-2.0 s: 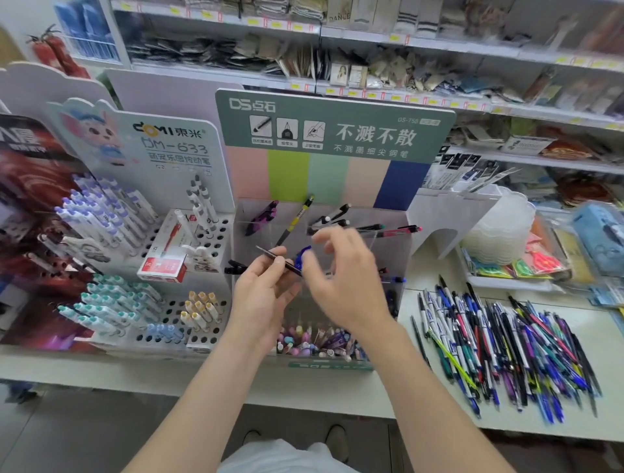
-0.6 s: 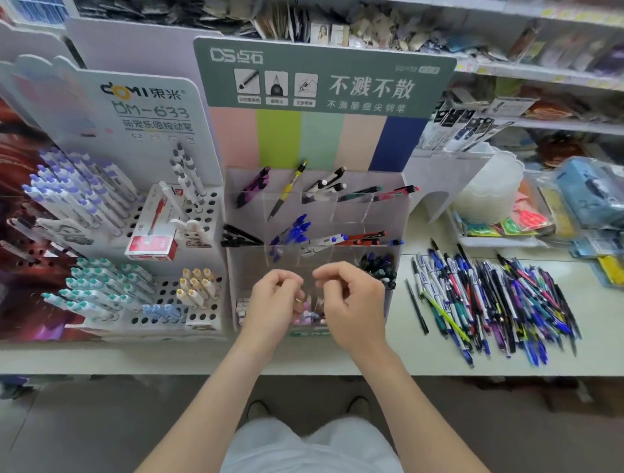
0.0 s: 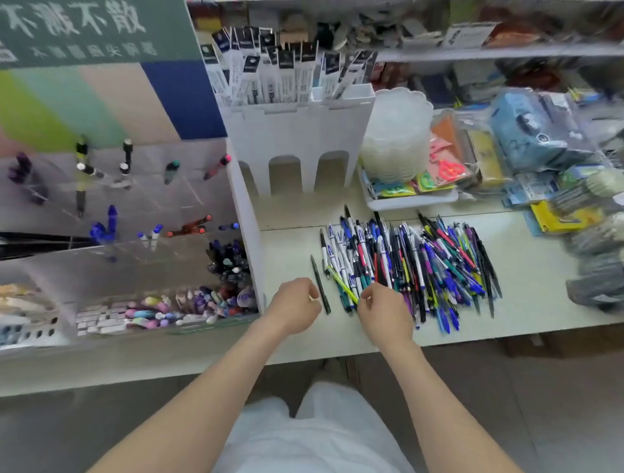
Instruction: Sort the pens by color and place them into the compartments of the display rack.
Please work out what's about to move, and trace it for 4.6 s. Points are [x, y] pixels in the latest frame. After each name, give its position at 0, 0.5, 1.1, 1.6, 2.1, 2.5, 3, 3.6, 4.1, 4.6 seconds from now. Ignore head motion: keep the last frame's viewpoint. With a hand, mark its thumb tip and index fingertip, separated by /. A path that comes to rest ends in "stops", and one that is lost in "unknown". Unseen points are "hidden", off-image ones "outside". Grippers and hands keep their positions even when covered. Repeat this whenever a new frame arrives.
lime green pen: [343, 286] [343, 283] [330, 242] [329, 245] [327, 247] [328, 245] [324, 249] [320, 246] [324, 247] [336, 255]
bunch of assorted pens: [337, 271] [337, 271] [342, 272] [341, 280] [345, 274] [336, 275] [330, 278] [333, 287] [336, 288] [337, 283]
left hand: [313, 301]/[316, 298] [316, 290]/[311, 285] [356, 257]/[322, 253] [324, 253]/[319, 256] [338, 254]/[320, 254] [331, 277]/[322, 276] [337, 301]/[328, 293] [345, 271]/[312, 261] [349, 283]/[319, 271] [340, 276]/[326, 277]
right hand: [365, 298]/[364, 297] [346, 299]/[351, 300] [359, 322]/[375, 325] [350, 301]/[359, 310] [389, 278]/[399, 297] [349, 281]/[355, 289] [351, 299]/[349, 269] [351, 341]/[351, 321] [360, 318]/[367, 316] [366, 294]/[371, 307]

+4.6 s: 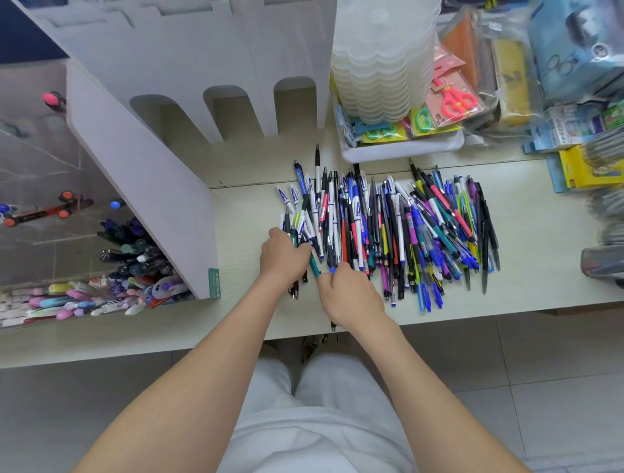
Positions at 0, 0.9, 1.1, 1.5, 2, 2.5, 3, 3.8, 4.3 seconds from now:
lime green pen: [296, 221] [322, 245] [323, 243] [301, 230] [267, 191] [271, 172] [293, 202] [180, 248] outside
bunch of assorted pens: [300, 254] [307, 275] [305, 274] [291, 262] [286, 238] [295, 218] [292, 246] [218, 295] outside
blue pen with black grip: hidden hidden hidden hidden hidden hidden [309, 226] [256, 297] outside
left hand: [303, 245]/[288, 245] [325, 267]/[323, 262] [322, 270]/[326, 270] [310, 255]/[315, 266] [294, 198]/[320, 221] [333, 209]/[310, 196] [329, 254]/[329, 247] [241, 282]/[257, 265] outside
right hand: [329, 271]/[335, 286] [326, 268]/[322, 274] [327, 249]/[326, 258] [386, 162]/[365, 162] [297, 228]/[289, 224] [321, 249]/[294, 237] [323, 170]/[308, 171] [226, 245]/[232, 236] outside

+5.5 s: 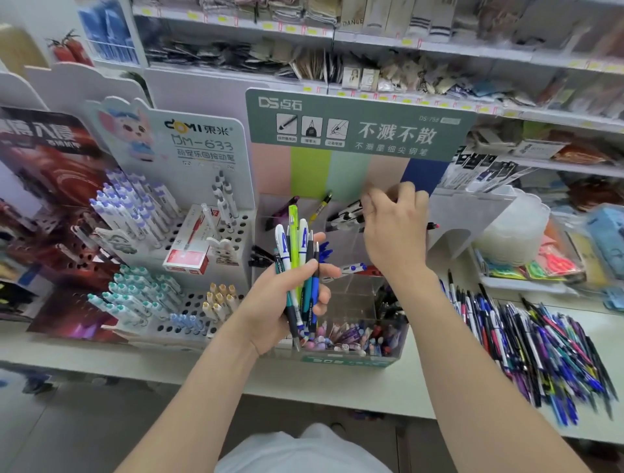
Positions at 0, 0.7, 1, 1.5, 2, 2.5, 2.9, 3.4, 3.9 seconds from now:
lime green pen: [294, 246] [302, 259] [314, 257] [336, 268] [334, 262] [298, 263] [296, 266] [317, 264] [327, 282]
bunch of assorted pens: [297, 273] [306, 281] [313, 281] [320, 285] [322, 280] [293, 287] [292, 288] [313, 290] [324, 298]
white pen with blue clip: [303, 242] [309, 251] [322, 256] [391, 205] [383, 231] [351, 261] [346, 256] [353, 252] [353, 252]
teal and black pens: hidden hidden hidden hidden hidden hidden hidden [322, 304] [331, 320]
left hand: [317, 264]/[328, 237] [324, 274]/[332, 251] [332, 286]/[346, 275] [342, 299]/[339, 302] [348, 279]/[345, 280] [312, 287]/[313, 268] [310, 286]/[309, 277] [328, 285]/[340, 277] [345, 301]/[355, 279]
right hand: [374, 198]/[374, 204] [360, 213]/[367, 204] [337, 234]/[335, 234] [400, 199]/[385, 210] [371, 228]/[363, 242] [371, 268]/[368, 255] [366, 257]/[360, 245] [325, 271]/[321, 279] [339, 273]/[343, 281]

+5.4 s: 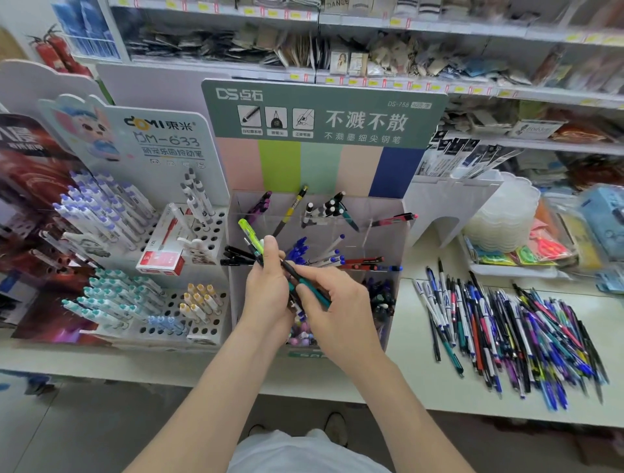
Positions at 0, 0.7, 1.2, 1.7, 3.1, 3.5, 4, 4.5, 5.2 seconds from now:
lime green pen: [253, 239] [282, 227] [321, 240] [305, 220] [307, 267] [307, 272] [277, 281] [269, 278] [312, 274]
bunch of assorted pens: [278, 270] [288, 255] [315, 255] [300, 234] [303, 267] [305, 268] [272, 274] [264, 275] [308, 274]
blue pen with black grip: hidden hidden hidden hidden [395, 247] [404, 247] [358, 242] [305, 247] [394, 268]
white pen with blue clip: hidden hidden hidden hidden [313, 272] [314, 269] [281, 284] [274, 285] [319, 276]
white pen with blue clip: hidden hidden hidden hidden [299, 250] [300, 253] [263, 261] [257, 261] [301, 259]
teal and black pens: [312, 291] [351, 278] [338, 265] [396, 188] [345, 214] stops
white pen with black grip: hidden hidden hidden hidden [294, 248] [288, 248] [253, 261] [248, 261] [293, 259]
left hand: [268, 237]/[288, 258] [313, 233]/[302, 258] [346, 278]/[324, 259] [305, 230]/[313, 254] [313, 254]/[325, 250] [307, 267]/[328, 253] [275, 280]/[285, 261] [268, 277]/[279, 263] [310, 268]/[324, 264]
right hand: [304, 287]/[296, 261] [339, 272]/[332, 274] [321, 254]/[327, 273] [410, 173]/[405, 176] [408, 250]/[404, 241] [423, 248]/[418, 241] [378, 236]/[370, 235] [316, 240]/[309, 240] [381, 271]/[383, 260]

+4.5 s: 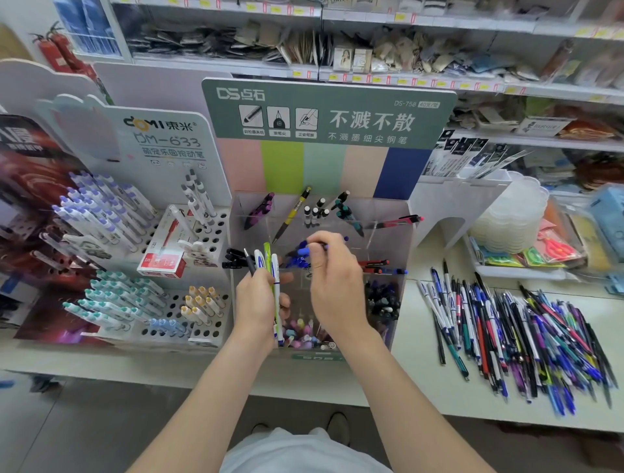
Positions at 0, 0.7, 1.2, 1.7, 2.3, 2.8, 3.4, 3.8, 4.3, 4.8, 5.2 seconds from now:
lime green pen: [271, 281] [314, 277] [313, 255] [317, 244] [308, 247] [304, 231] [289, 260] [288, 267] [307, 297] [298, 309] [297, 311]
bunch of assorted pens: [266, 278] [310, 277] [305, 262] [313, 264] [302, 251] [297, 238] [279, 260] [277, 272] hidden hidden hidden
blue pen with black grip: [308, 250] [398, 271] [389, 271] stops
white pen with blue clip: [276, 288] [321, 280] [332, 270] [317, 259] [343, 239] [327, 264] [316, 270] [320, 267] [325, 262] stops
white pen with blue clip: [259, 263] [304, 262] [303, 259] [311, 259] [331, 248] [322, 267] [312, 275] [314, 272] [318, 268] stops
white pen with black grip: [250, 263] [296, 262] [296, 262] [296, 257] [296, 251] [288, 240] [268, 258] [266, 270] [227, 284] [252, 312] [337, 255]
left hand: [270, 280]/[282, 266] [313, 272]/[327, 267] [312, 271]/[323, 260] [314, 296]/[315, 239] [305, 273]/[315, 232] [298, 251]/[308, 234] [285, 275]/[293, 252] [288, 269]/[295, 255] [240, 303]/[252, 290] [246, 305]/[256, 305] [285, 256]/[297, 258]
right hand: [319, 243]/[312, 243] [386, 274]/[388, 263] [341, 245]/[341, 254] [319, 265]/[309, 261] [344, 250]/[337, 242] [347, 267]/[342, 256] [330, 274]/[318, 249] [313, 285]/[309, 279] [336, 306]/[322, 297] [300, 324]/[297, 302] [337, 252]/[334, 246]

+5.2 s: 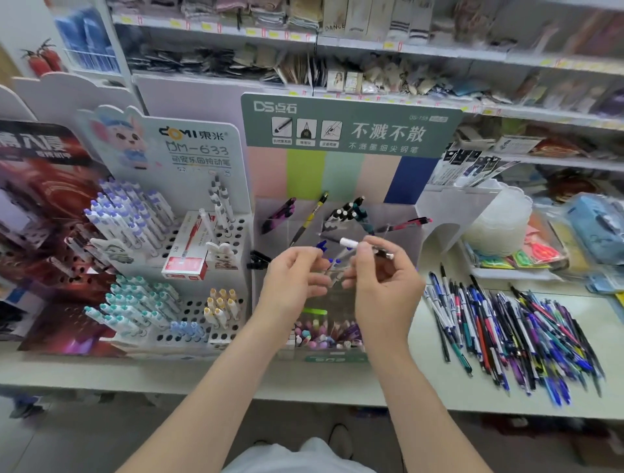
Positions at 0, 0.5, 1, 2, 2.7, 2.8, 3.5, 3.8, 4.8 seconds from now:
white pen with black grip: [366, 249] [351, 207] [359, 207] hidden hidden hidden hidden hidden hidden
bunch of white, teal and red pens: hidden hidden hidden [463, 321] [463, 321] [463, 321] [447, 315] [451, 312] [448, 329]
left hand: [312, 253]/[322, 256] [327, 228]/[325, 199] [346, 217]/[359, 192] [376, 245]/[395, 224] [475, 340]/[467, 325] [471, 349]/[454, 331] [445, 350]/[432, 338] [442, 315]/[422, 310] [450, 317]/[449, 319]
right hand: [366, 246]/[363, 241] [369, 206]/[366, 207] [359, 218]/[365, 208] [423, 260]/[413, 253] [515, 352]/[514, 367] [522, 353]/[520, 364] [501, 346]/[513, 367] [484, 318]/[473, 306] [469, 331]/[450, 323]

